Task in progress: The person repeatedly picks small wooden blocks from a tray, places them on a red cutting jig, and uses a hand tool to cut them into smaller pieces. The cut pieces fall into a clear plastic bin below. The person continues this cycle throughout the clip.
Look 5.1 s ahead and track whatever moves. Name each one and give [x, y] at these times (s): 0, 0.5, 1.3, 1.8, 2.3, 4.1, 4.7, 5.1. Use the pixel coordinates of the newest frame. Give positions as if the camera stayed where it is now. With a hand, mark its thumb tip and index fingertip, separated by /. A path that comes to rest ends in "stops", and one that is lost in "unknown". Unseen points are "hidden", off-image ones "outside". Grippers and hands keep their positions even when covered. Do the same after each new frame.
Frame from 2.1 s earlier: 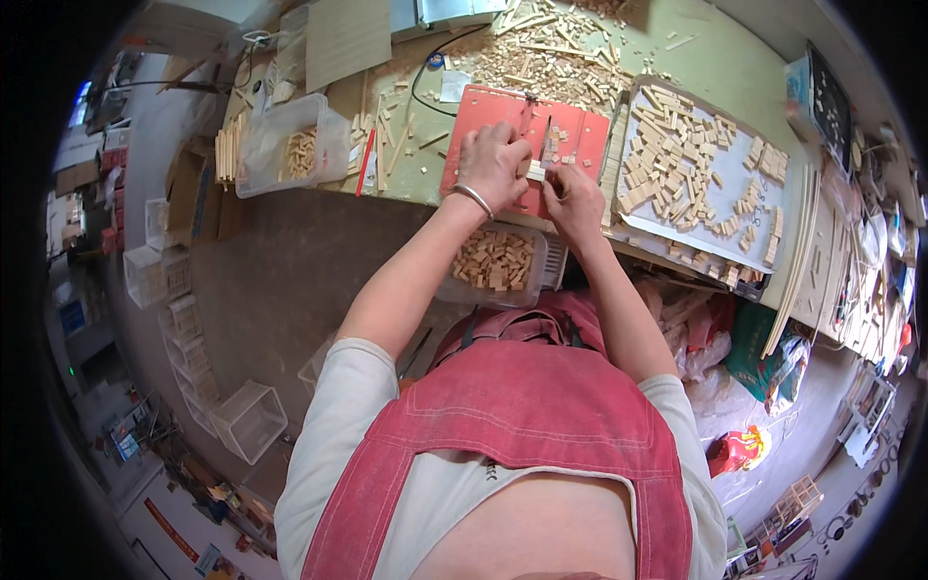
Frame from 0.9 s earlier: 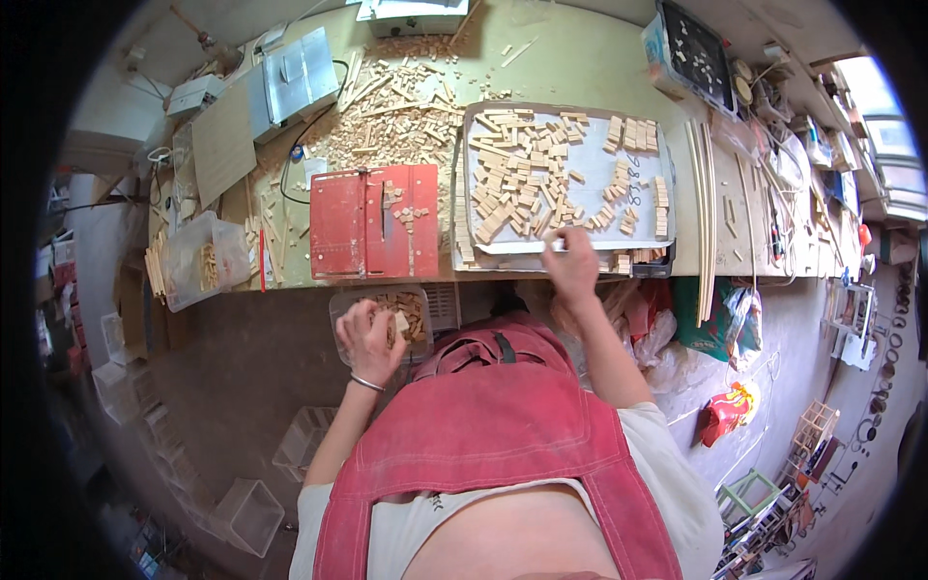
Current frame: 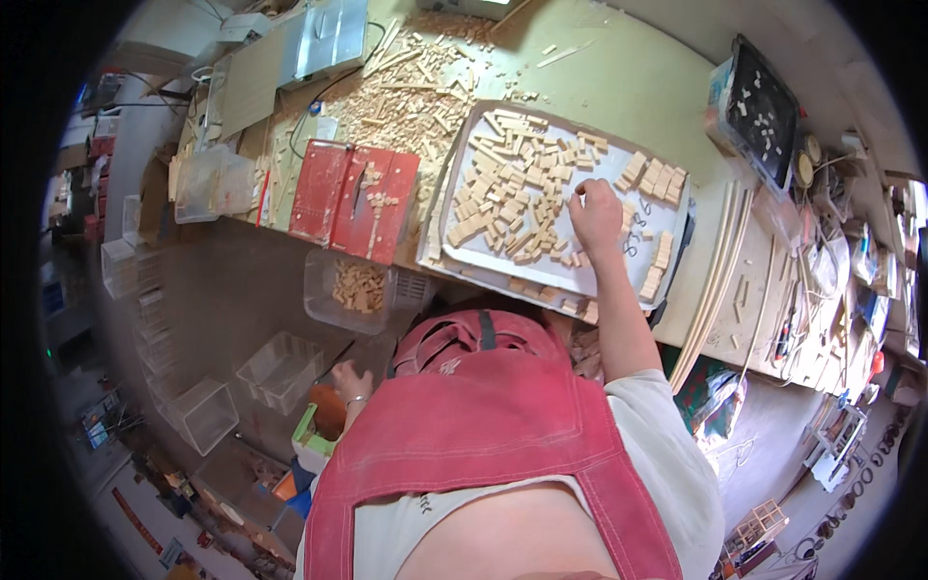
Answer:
left hand: [367, 373]/[353, 361] [382, 368]/[367, 356] [393, 376]/[380, 366] [399, 381]/[387, 372] [403, 381]/[390, 371] [406, 376]/[396, 369] [407, 376]/[397, 369] [406, 369]/[396, 361]
right hand: [577, 197]/[581, 195] [604, 174]/[605, 169] [555, 152]/[555, 148] [511, 139]/[515, 133] [512, 131]/[519, 131] [549, 142]/[553, 138] stops

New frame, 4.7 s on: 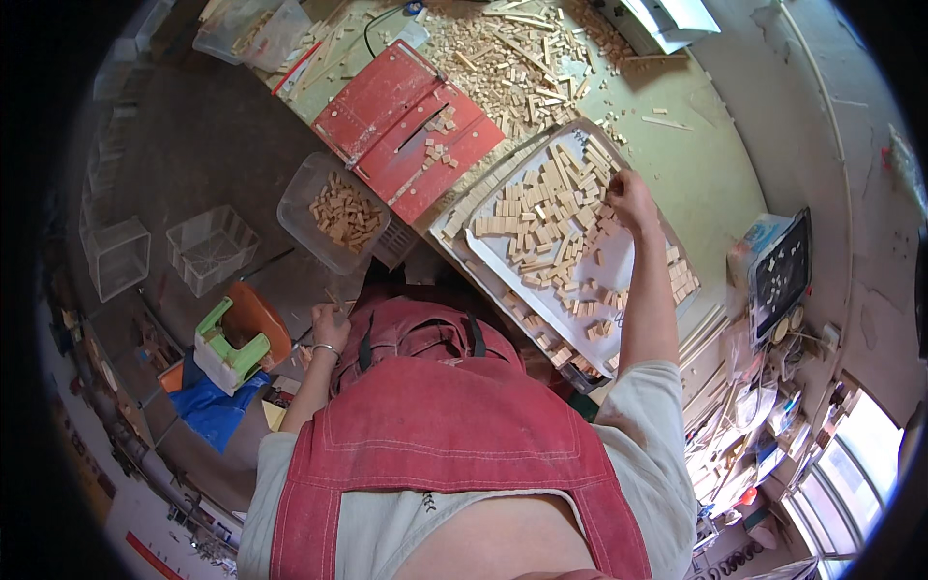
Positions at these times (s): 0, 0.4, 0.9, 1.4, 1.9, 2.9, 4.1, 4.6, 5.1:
bundle of wooden strips: hidden [616, 200] [547, 248] [505, 266] [512, 238] [428, 261] [448, 264] [479, 263] [461, 267]
left hand: [344, 322]/[336, 309] [347, 315]/[340, 302] [495, 253]/[499, 239] [503, 255]/[505, 259] [510, 231]/[515, 230] [428, 254]/[433, 255] [450, 258]/[454, 259] [481, 261]/[481, 260] [465, 267]/[465, 262]
right hand: [610, 190]/[612, 186] [615, 192]/[612, 191] [556, 243]/[551, 239] [605, 179]/[611, 176] [546, 236]/[552, 235] [480, 278]/[488, 271] [571, 190]/[578, 191] [488, 281]/[496, 280] [554, 211]/[557, 208]

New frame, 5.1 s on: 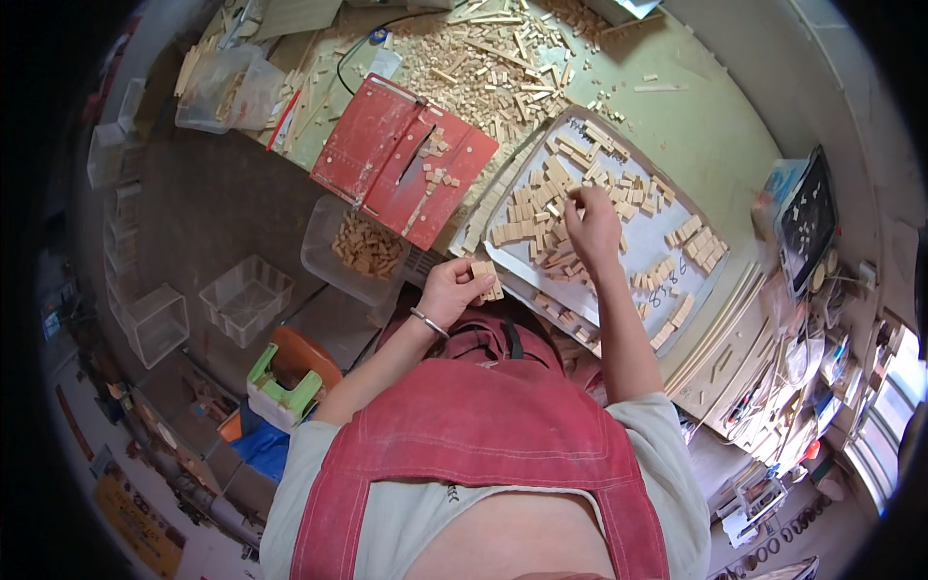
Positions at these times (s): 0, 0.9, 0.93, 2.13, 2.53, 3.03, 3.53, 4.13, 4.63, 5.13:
bundle of wooden strips: [487, 278] [478, 285] [478, 286] [471, 273] [455, 268] [438, 279] [425, 266] [391, 264] [378, 263] [381, 265]
single wooden strip: hidden hidden hidden hidden hidden [603, 169] [500, 213] [423, 239] [415, 206] [417, 205]
left hand: [491, 278]/[490, 272] [480, 285]/[481, 280] [480, 286]/[481, 280] [470, 269]/[473, 263] [454, 263]/[459, 258] [437, 274]/[440, 268] [423, 262]/[427, 257] [390, 260]/[395, 256] [378, 261]/[385, 256] [380, 261]/[386, 257]
right hand: [566, 205]/[569, 201] [608, 153]/[611, 145] [609, 153]/[611, 145] [483, 297]/[496, 271] [526, 241]/[540, 234] [596, 181]/[602, 187] [503, 226]/[500, 226] [431, 250]/[434, 246] [434, 213]/[436, 203] [422, 213]/[428, 207]

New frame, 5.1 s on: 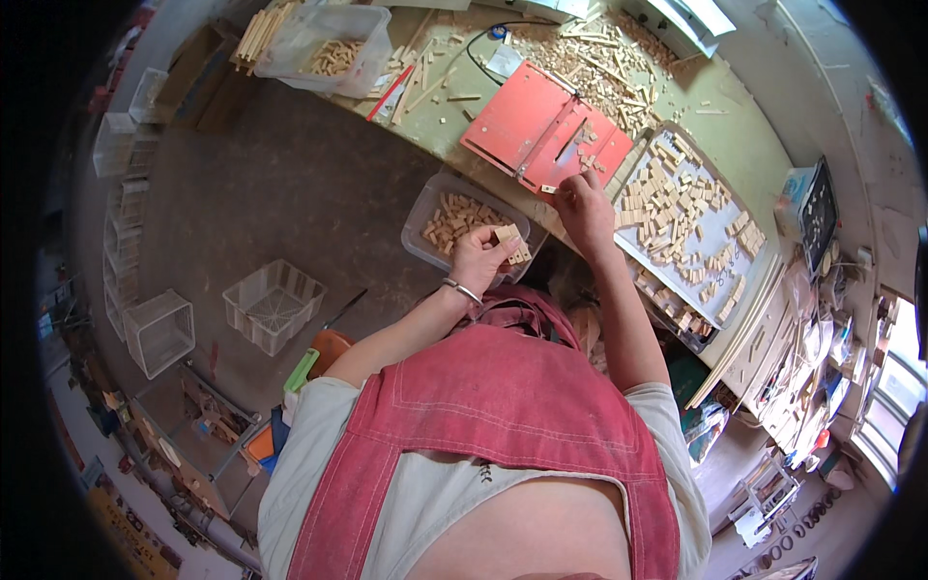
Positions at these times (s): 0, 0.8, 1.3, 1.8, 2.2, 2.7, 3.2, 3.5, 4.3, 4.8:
bundle of wooden strips: [512, 242] [514, 238] [536, 197] [541, 187] [535, 178] [537, 179] [538, 181] [537, 178] [552, 160] [555, 156]
left hand: [514, 238]/[515, 236] [516, 232]/[516, 231] [540, 191]/[540, 193] [517, 206]/[513, 205] [512, 191]/[517, 160] [518, 180]/[533, 161] [519, 185]/[532, 163] [518, 180]/[534, 160] [533, 161]/[547, 141] [537, 155]/[552, 135]
right hand: [555, 196]/[563, 190] [553, 195]/[555, 184] [541, 214]/[556, 198] [544, 202]/[562, 186] [538, 193]/[555, 174] [538, 195]/[554, 176] [542, 197]/[556, 179] [545, 191]/[553, 180] [558, 175]/[564, 167] [561, 171]/[567, 160]

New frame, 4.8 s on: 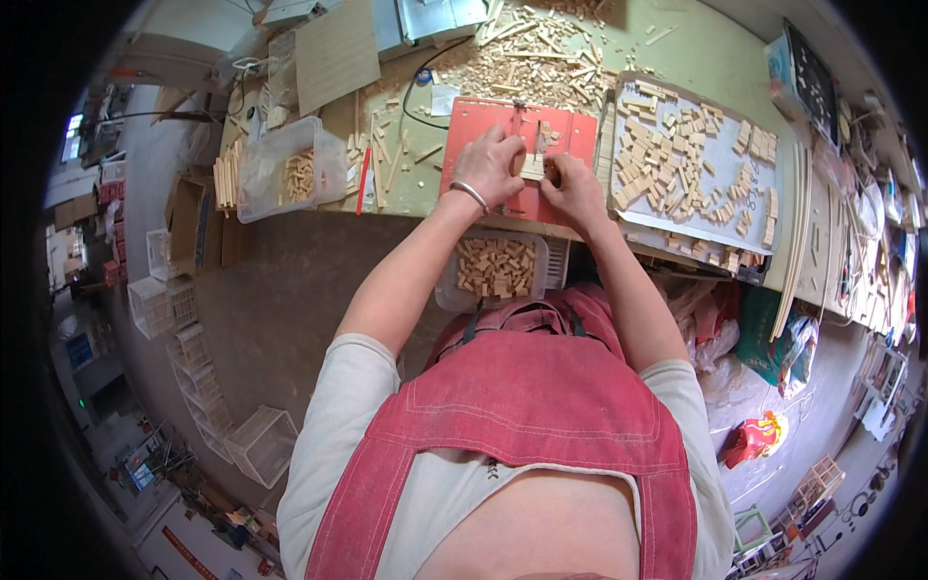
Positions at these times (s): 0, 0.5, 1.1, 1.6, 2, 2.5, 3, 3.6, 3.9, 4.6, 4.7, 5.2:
bundle of wooden strips: [532, 168] [530, 175] [532, 160] [524, 180] [495, 205] [502, 265] hidden hidden hidden hidden hidden hidden
stack of short wooden offcuts: hidden hidden hidden [543, 173] [559, 210] [585, 220] [635, 211] [654, 157] [645, 154] [627, 194] stops
left hand: [515, 176]/[518, 151] [513, 185]/[516, 160] [518, 171]/[519, 147] [516, 189]/[515, 164] [477, 219]/[504, 196] [495, 276]/[494, 267] [491, 303]/[479, 289] [478, 331]/[465, 319] [491, 342]/[477, 333] [499, 363]/[488, 356] [497, 372]/[487, 365] [521, 376]/[511, 369]
right hand: [545, 178]/[546, 166] [544, 186]/[544, 171] [547, 172]/[547, 157] [550, 182]/[555, 167] [571, 213]/[560, 215] [602, 223]/[583, 229] [650, 217]/[625, 214] [671, 152]/[636, 148] [657, 144]/[629, 149] [634, 182]/[632, 187] [649, 196]/[646, 200] [692, 173]/[688, 173]

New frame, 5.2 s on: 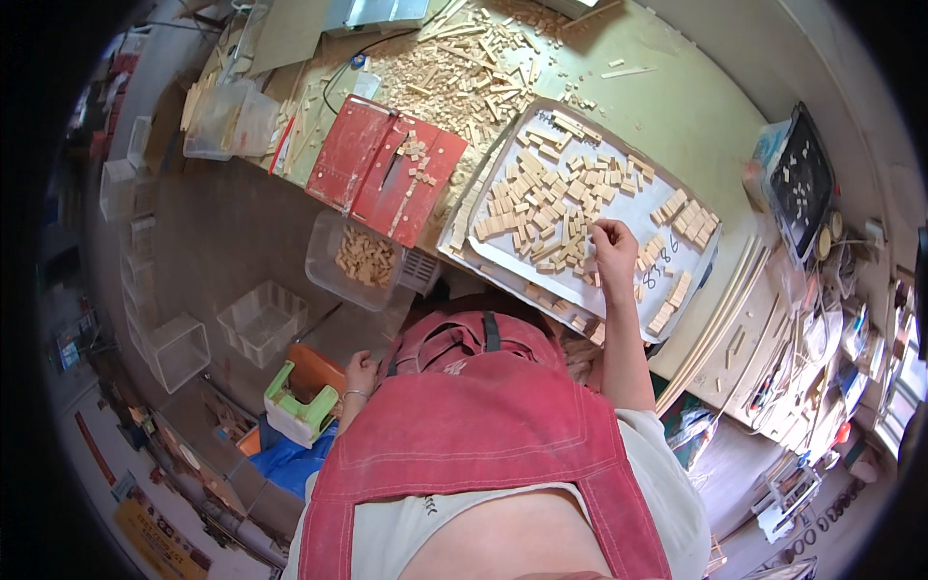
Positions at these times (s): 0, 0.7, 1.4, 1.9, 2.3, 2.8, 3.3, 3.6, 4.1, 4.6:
few thin wooden strips: hidden hidden hidden [644, 174] [644, 179] [574, 222] [582, 225] [583, 224] [459, 256] [389, 257]
left hand: [372, 362]/[368, 353] [389, 382]/[386, 375] [381, 371]/[379, 365] [384, 373]/[381, 365] [380, 365]/[379, 358] [374, 340]/[373, 332] [369, 348]/[371, 343] [363, 338]/[363, 333] [360, 293]/[367, 284] [382, 239]/[389, 235]
right hand: [592, 226]/[590, 225] [562, 159]/[562, 153] [644, 177]/[644, 170] [644, 177]/[643, 175] [646, 188]/[651, 181] [579, 230]/[585, 229] [580, 235]/[587, 237] [579, 235]/[586, 235] [463, 268]/[474, 262] [388, 273]/[396, 257]

